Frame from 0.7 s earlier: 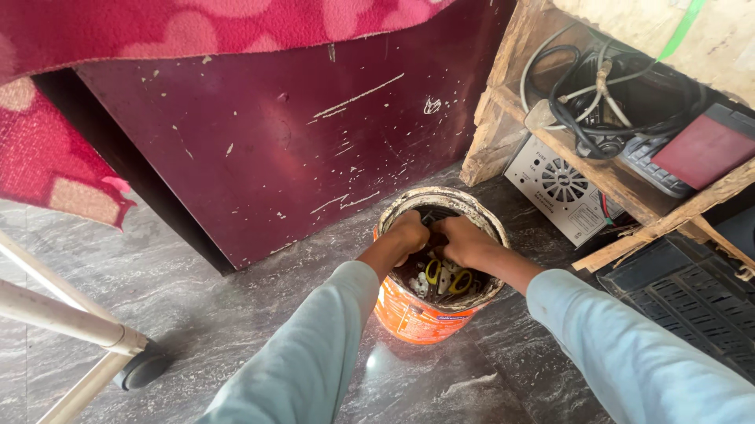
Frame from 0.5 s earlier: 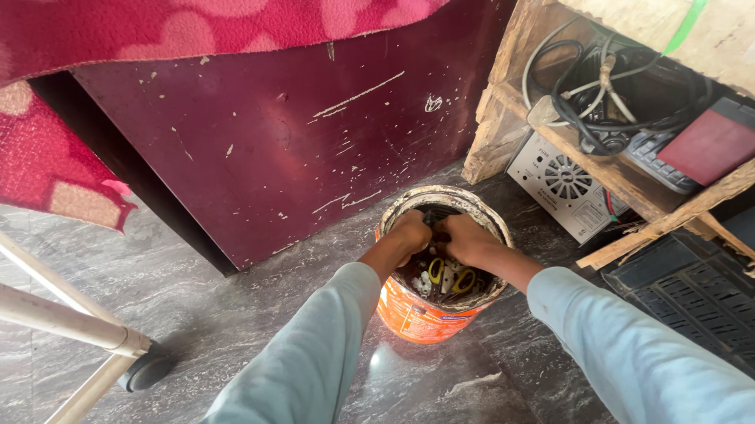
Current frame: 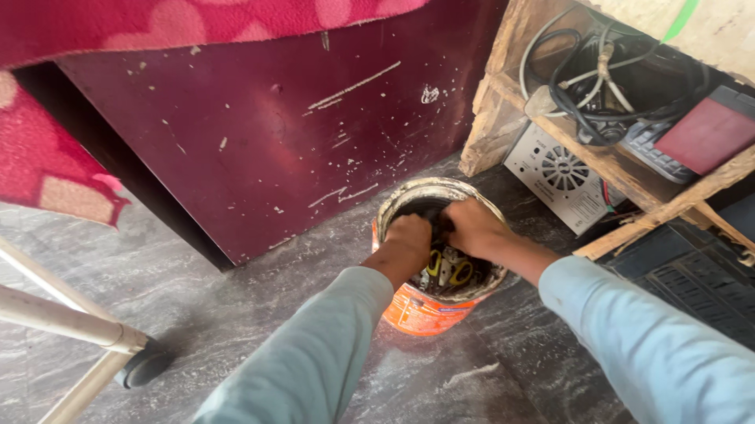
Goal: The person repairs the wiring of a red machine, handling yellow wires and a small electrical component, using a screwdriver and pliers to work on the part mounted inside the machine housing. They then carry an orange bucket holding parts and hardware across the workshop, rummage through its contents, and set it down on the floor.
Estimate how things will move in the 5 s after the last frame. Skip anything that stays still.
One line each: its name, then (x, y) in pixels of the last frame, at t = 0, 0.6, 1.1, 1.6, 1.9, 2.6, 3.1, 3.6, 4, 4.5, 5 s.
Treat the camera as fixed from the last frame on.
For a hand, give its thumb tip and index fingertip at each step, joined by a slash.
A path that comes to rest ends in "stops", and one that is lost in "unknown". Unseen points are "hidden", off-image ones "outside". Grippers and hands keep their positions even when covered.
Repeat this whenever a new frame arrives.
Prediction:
yellow-handled scissors: (446, 267) (442, 264) (442, 272) (440, 275) (441, 288) (440, 291) (425, 274) stops
bunch of white electrical parts and metal tools: hidden hidden hidden hidden hidden hidden hidden (490, 219) (486, 223) (580, 217) (578, 257)
left hand: (422, 248)/(421, 237) (417, 255)/(427, 227) (421, 248)/(422, 236) (434, 241)/(411, 232) (429, 241)/(409, 228) (436, 216)/(415, 223) (434, 208)/(423, 216) (444, 174)/(448, 198) (416, 148)/(438, 188) (474, 214)/(460, 221) (497, 238)/(479, 254)
right hand: (448, 233)/(440, 225) (471, 269)/(453, 248) (467, 273)/(431, 235) (457, 294)/(439, 245) (453, 291)/(441, 275) (440, 295)/(426, 285) (442, 291)/(429, 268) (472, 229)/(477, 217) (476, 224)/(480, 215) (573, 207)/(578, 203) (564, 240)/(559, 236)

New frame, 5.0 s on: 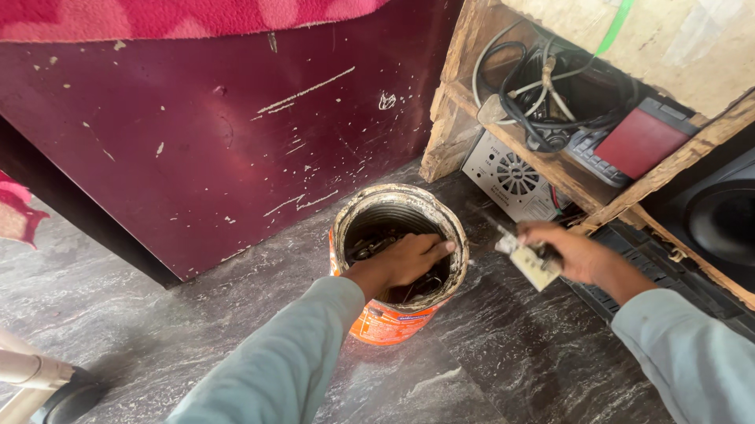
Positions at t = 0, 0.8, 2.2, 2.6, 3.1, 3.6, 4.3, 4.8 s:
orange paint bucket: (395, 264) (392, 264) (335, 268) (379, 262) (389, 269) (390, 265) (357, 259) (363, 268)
bunch of white electrical parts and metal tools: (528, 258) (463, 308) stops
left hand: (454, 242)/(439, 259) (461, 238)/(433, 250) (287, 230)/(290, 189) (385, 191)/(387, 156) (461, 207)/(453, 196) (473, 204)/(457, 184) (454, 219)/(441, 196) (460, 240)/(453, 225)
right hand: (517, 242)/(513, 238) (477, 274)/(464, 252) (379, 234)/(379, 208) (430, 249)/(421, 236) (452, 272)/(459, 252) (448, 262)/(445, 254) (407, 277)/(401, 278) (418, 285)/(415, 293)

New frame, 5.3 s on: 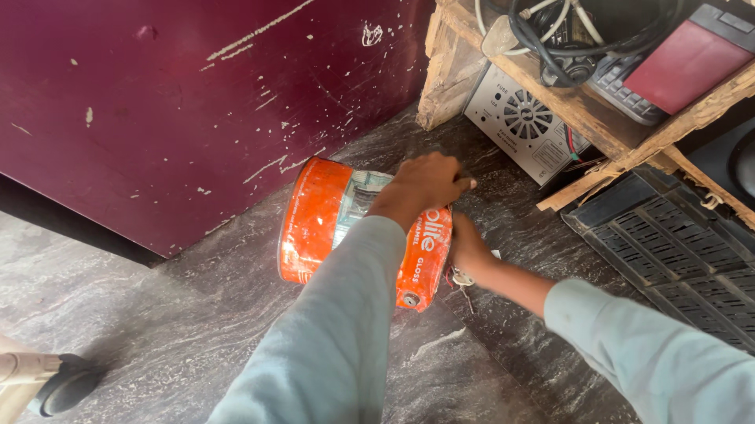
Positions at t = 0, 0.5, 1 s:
left hand: (473, 180)/(450, 180) (377, 154)/(338, 122) (334, 149)/(312, 151)
right hand: (430, 233)/(424, 228) (451, 167)/(452, 181) (439, 172)/(436, 190)

